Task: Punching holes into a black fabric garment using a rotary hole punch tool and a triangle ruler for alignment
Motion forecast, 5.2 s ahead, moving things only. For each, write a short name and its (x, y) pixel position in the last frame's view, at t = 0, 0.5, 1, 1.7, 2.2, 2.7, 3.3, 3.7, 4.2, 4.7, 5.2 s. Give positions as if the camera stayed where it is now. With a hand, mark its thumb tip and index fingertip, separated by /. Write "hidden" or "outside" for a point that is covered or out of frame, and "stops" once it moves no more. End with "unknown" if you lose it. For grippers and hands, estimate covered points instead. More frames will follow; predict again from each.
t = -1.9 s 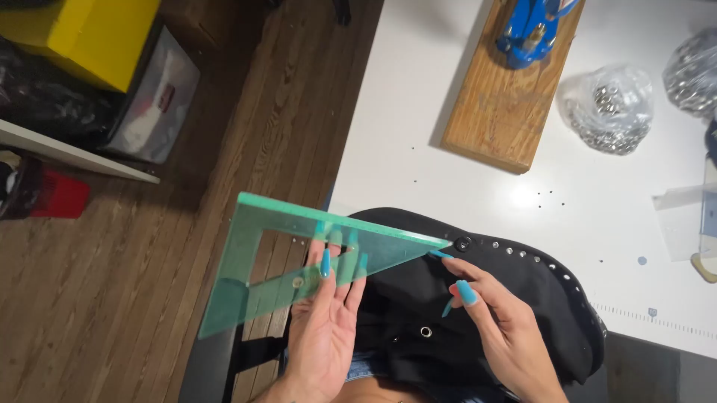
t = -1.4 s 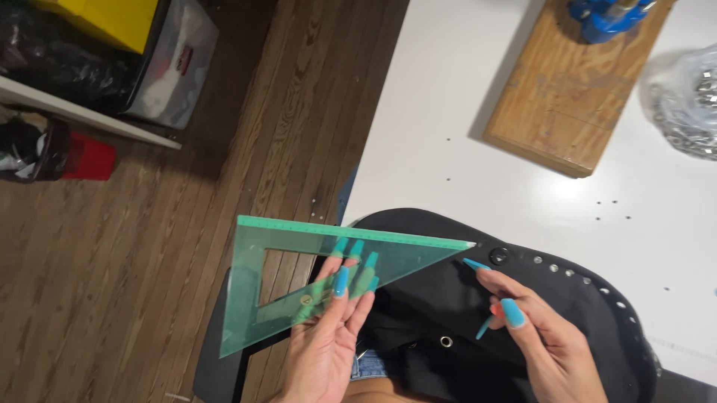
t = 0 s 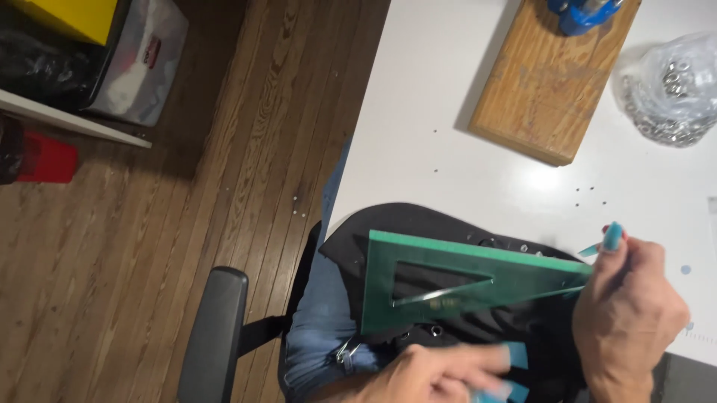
small red marking chalk: (606, 229) (613, 230) (606, 236) (594, 232) (592, 230) (590, 231) (591, 230) (593, 231) (483, 230) (522, 221) (509, 228)
left hand: (468, 393)/(506, 367) (431, 306)/(446, 274) (434, 301)/(462, 273) (427, 292)/(460, 273) (432, 301)/(456, 279) (433, 304)/(454, 279) (434, 303)/(454, 280) (434, 303)/(453, 280) (420, 309)/(448, 286) stops
right hand: (613, 237)/(619, 249) (626, 231)/(621, 243) (619, 238)/(614, 243) (603, 234)/(606, 242) (602, 233)/(598, 237) (601, 235)/(597, 237) (602, 233)/(596, 239) (604, 235)/(598, 239) (504, 239)/(497, 227) (534, 229)/(539, 235) (522, 231)/(526, 240)

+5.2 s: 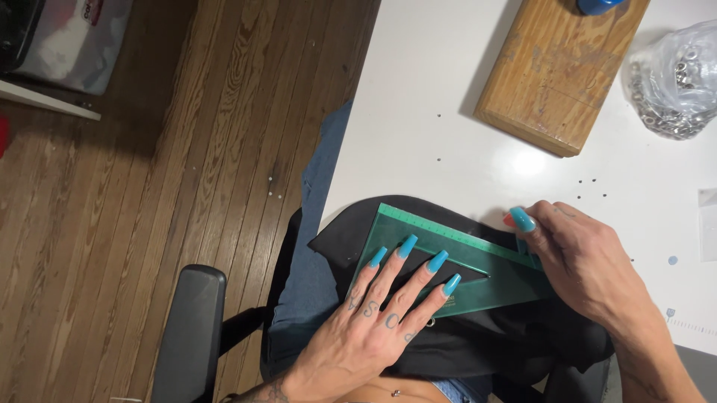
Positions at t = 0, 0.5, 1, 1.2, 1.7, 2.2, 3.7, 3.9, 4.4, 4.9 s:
green triangle ruler: (441, 270) (442, 272) (436, 274) (434, 273) (430, 281) (432, 284) (426, 288) (427, 286) (425, 288) (424, 294)
small red marking chalk: (509, 221) (507, 220) hidden hidden hidden (446, 230) (422, 219) (422, 221) (419, 223) (429, 211)
left hand: (422, 314)/(448, 286) (424, 311)/(449, 286) (413, 313)/(440, 289) (413, 314)/(440, 290) (410, 322)/(436, 293) (418, 322)/(435, 297) (413, 324)/(432, 299) (416, 323)/(432, 299) (416, 324)/(430, 297) (416, 332)/(430, 303)
right hand: (523, 225)/(524, 233) (521, 227)/(533, 239) (469, 236)/(468, 227) (465, 234)/(470, 234) (463, 222)/(473, 231) (459, 233)/(447, 216) (432, 220)/(443, 220) (431, 219)/(447, 222) (429, 224)/(439, 221) (443, 208)/(454, 217)

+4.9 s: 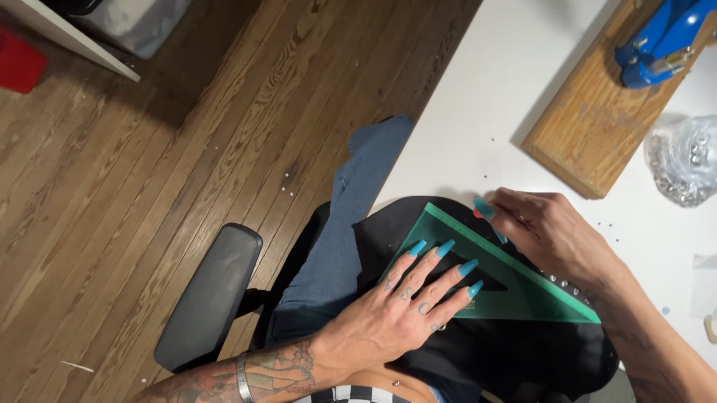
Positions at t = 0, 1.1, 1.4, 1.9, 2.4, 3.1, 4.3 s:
green triangle ruler: (468, 280) (462, 279) (463, 282) (468, 287) (474, 269) (442, 260) (446, 259)
small red marking chalk: (477, 214) (453, 217) (463, 207) (620, 272) (596, 230) (557, 215) (562, 215)
left hand: (454, 313)/(473, 288) (448, 306)/(467, 284) (453, 314)/(470, 287) (451, 320)/(484, 299) (473, 306)/(490, 283) (449, 298)/(460, 269) (450, 293)/(460, 267)
right hand: (492, 212)/(498, 223) (464, 214)/(475, 219) (476, 209)/(485, 220) (637, 280)/(622, 276) (611, 231)/(595, 237) (570, 214)/(558, 223) (577, 213)/(563, 229)

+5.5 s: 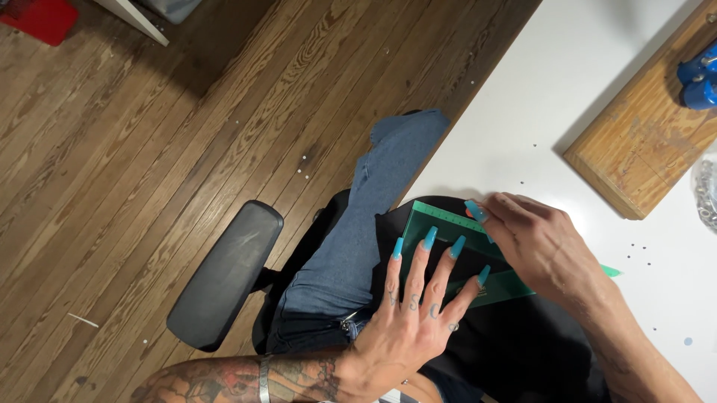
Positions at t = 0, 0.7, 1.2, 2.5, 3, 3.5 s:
small red marking chalk: (469, 213) (464, 217) (481, 208) (457, 208) (449, 212) hidden
left hand: (469, 304)/(484, 273) (463, 303)/(481, 275) (456, 309)/(480, 279) stops
right hand: (481, 215)/(488, 223) (475, 218)/(482, 221) (492, 210)/(505, 226) (469, 205)/(492, 224) (462, 209)/(484, 224) (459, 207)/(473, 219)

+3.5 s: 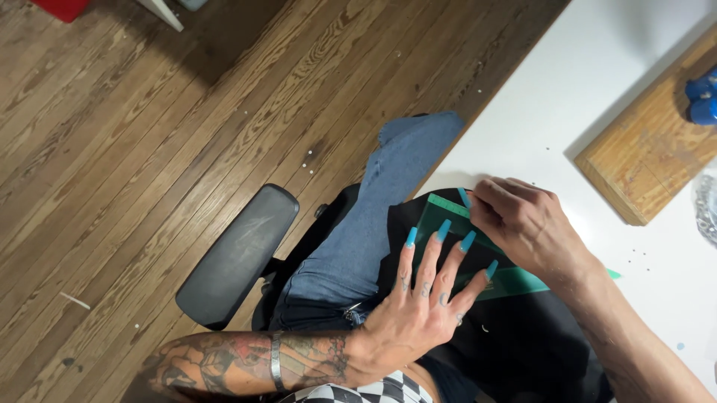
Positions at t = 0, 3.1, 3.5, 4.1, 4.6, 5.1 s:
green triangle ruler: (482, 261) hidden (553, 342) (589, 386) (470, 326) (530, 362)
black fabric garment with eyelets: (500, 310) (575, 302) (593, 301) (543, 303) (506, 301) (489, 320)
small red marking chalk: hidden hidden outside (680, 334) (636, 385) outside
left hand: (465, 296)/(490, 269) (536, 352)/(609, 302) (513, 333)/(516, 327) (465, 286)/(481, 264) (478, 231)/(531, 222) (476, 270)/(537, 238)

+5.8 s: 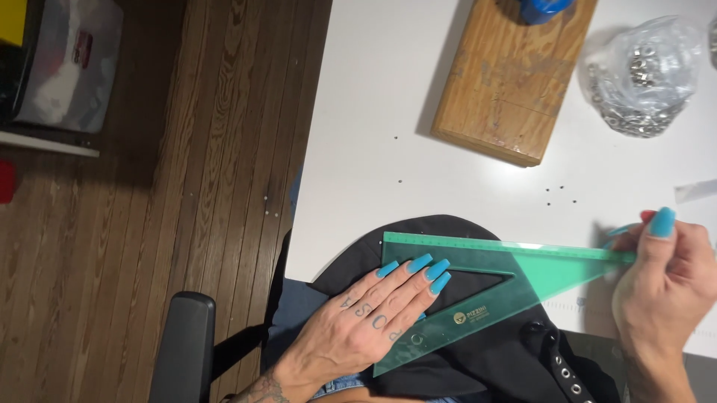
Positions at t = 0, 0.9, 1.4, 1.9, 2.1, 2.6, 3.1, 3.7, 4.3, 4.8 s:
green triangle ruler: (464, 288) (455, 276) (454, 277) (455, 278) (455, 284) (425, 287) (423, 289) (429, 295) (444, 286) (444, 289)
small red marking chalk: (648, 217) (646, 272) (641, 282) (611, 264) hidden hidden hidden (523, 239) (499, 243) (459, 212)
left hand: (417, 311)/(435, 288) (389, 279)/(427, 254) (384, 276)/(425, 254) (379, 278)/(424, 255) (376, 279)/(424, 256) (369, 282)/(409, 260) (365, 286)/(408, 263) (372, 299)/(412, 268) (382, 299)/(419, 267) (385, 306)/(419, 271)
right hand: (666, 219)/(645, 223) (668, 272)/(637, 278) (663, 282)/(636, 285) (638, 272)/(613, 289) (500, 241)/(500, 244) (469, 234)/(479, 242) (473, 228)/(468, 233) (535, 242)/(530, 261) (511, 245)/(508, 267) (468, 208)/(483, 240)

